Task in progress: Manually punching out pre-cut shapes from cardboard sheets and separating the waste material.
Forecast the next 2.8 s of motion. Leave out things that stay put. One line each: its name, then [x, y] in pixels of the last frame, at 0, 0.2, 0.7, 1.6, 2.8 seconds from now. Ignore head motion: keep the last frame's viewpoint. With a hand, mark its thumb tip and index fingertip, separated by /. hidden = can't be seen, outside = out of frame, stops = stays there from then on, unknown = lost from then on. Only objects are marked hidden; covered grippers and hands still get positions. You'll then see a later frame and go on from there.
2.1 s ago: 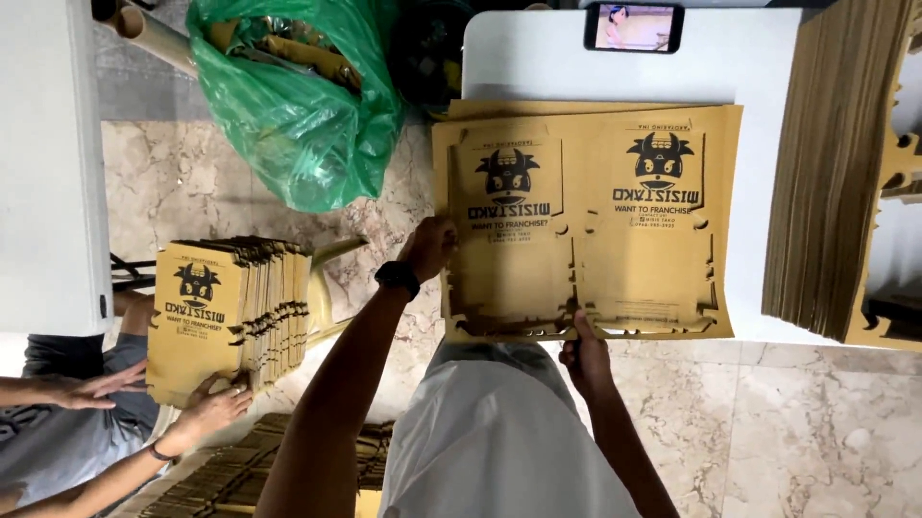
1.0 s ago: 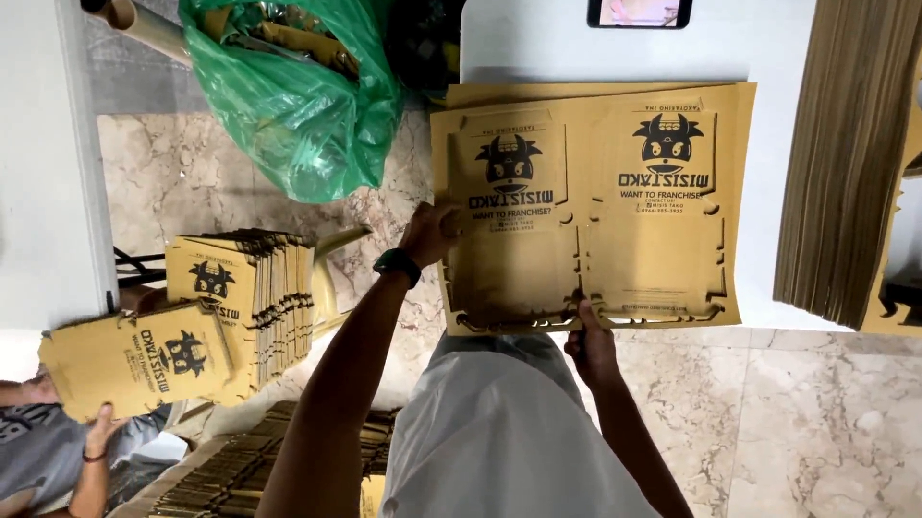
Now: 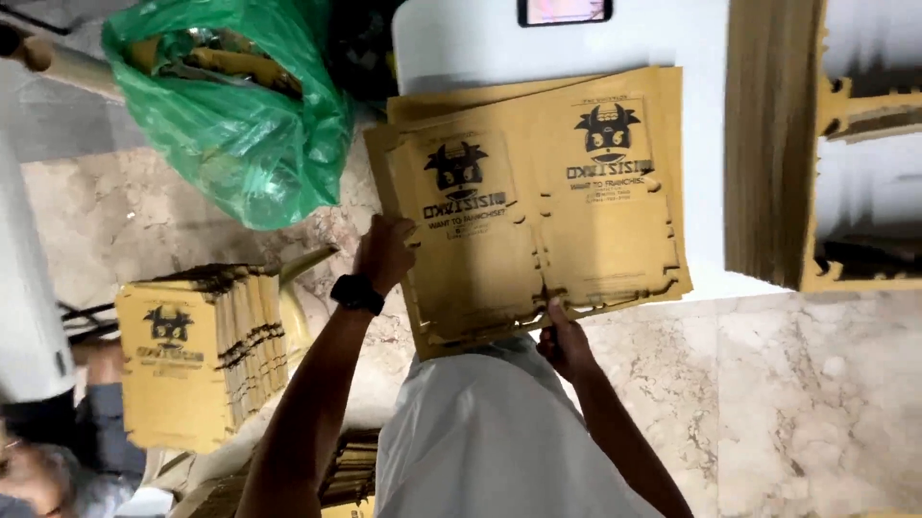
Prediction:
die-cut cardboard sheet frames: [536, 213] [530, 212] [550, 215] [592, 237] [662, 254]
printed cardboard box blanks: [536, 209] [531, 209] [542, 210] [573, 214] [563, 231]
left hand: [412, 253]/[415, 224] [416, 249]/[414, 224] [451, 260]/[447, 243] [549, 311]/[576, 259] [521, 386]/[539, 330]
right hand: [552, 297]/[542, 321] [554, 326]/[553, 341] [664, 215]/[650, 165] [677, 215]/[669, 190] outside/[914, 115]

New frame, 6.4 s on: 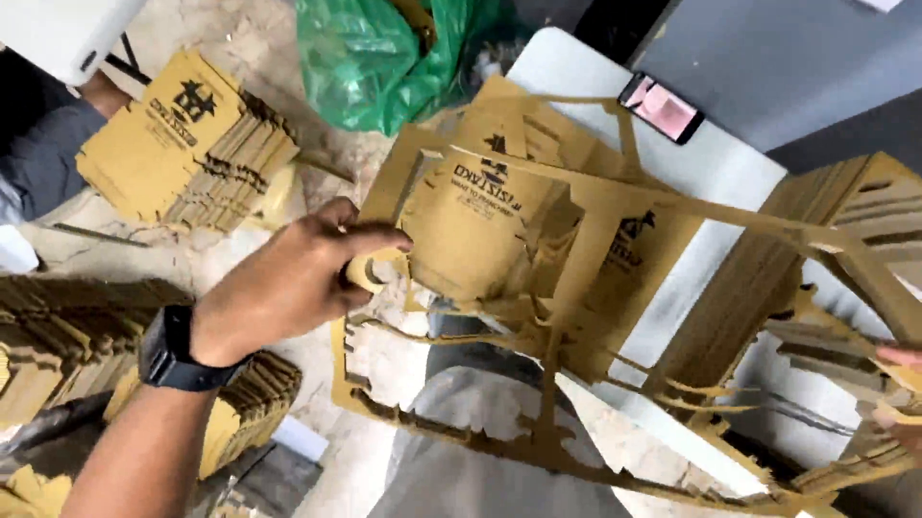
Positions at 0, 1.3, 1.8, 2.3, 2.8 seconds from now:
die-cut cardboard sheet frames: [576, 288] outside outside outside outside
left hand: [358, 294]/[411, 241] outside [262, 437]/[364, 388] [245, 495]/[258, 499] outside/[248, 478]

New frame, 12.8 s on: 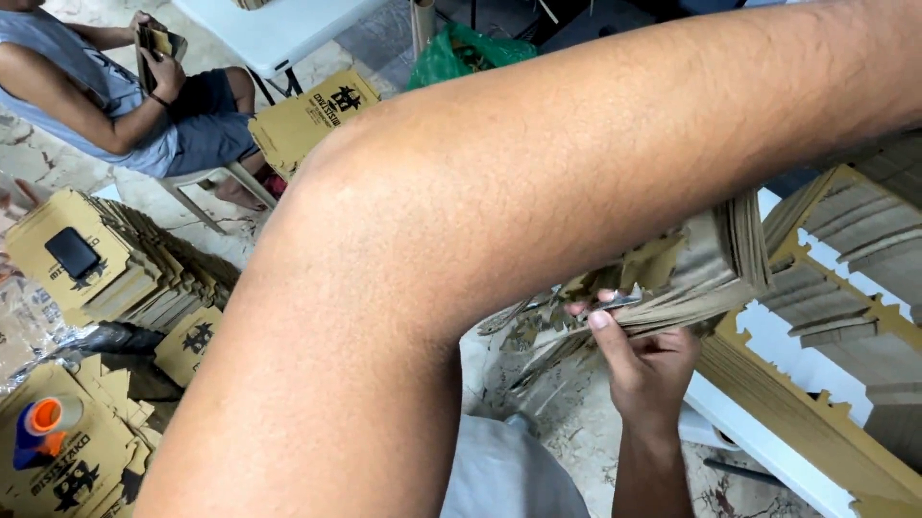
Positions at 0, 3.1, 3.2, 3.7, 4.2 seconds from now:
die-cut cardboard sheet frames: [648, 281] hidden hidden [554, 228] [490, 234]
right hand: [596, 313]/[606, 304] [634, 373]/[654, 370] [629, 369]/[653, 366] [560, 263]/[568, 262] [609, 348]/[616, 338]

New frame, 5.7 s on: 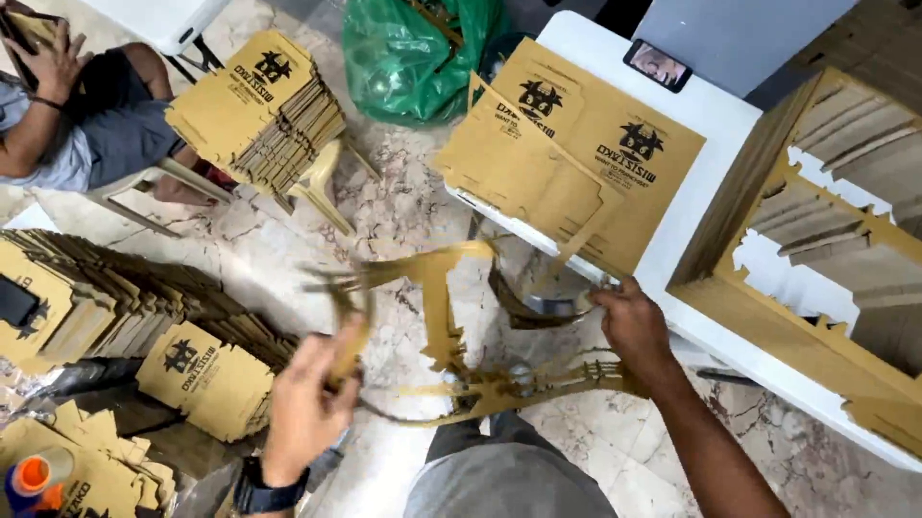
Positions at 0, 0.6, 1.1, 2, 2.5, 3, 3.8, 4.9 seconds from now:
die-cut cardboard sheet frames: [454, 331] [463, 366] [449, 373] [649, 327] [640, 302] [630, 272] [358, 176] outside
thin cardboard scrap strip: [591, 180] [591, 180] [591, 180] [560, 166] [536, 149] [352, 243] [264, 202] hidden
left hand: [350, 371]/[358, 324] [473, 449]/[487, 446] [447, 421]/[452, 430] [518, 150]/[542, 125] [511, 150]/[516, 134] [340, 253]/[343, 247] [300, 79]/[331, 104] outside
right hand: [619, 311]/[588, 298] [483, 368]/[441, 383] [469, 413]/[459, 405] [683, 369]/[684, 374] unknown

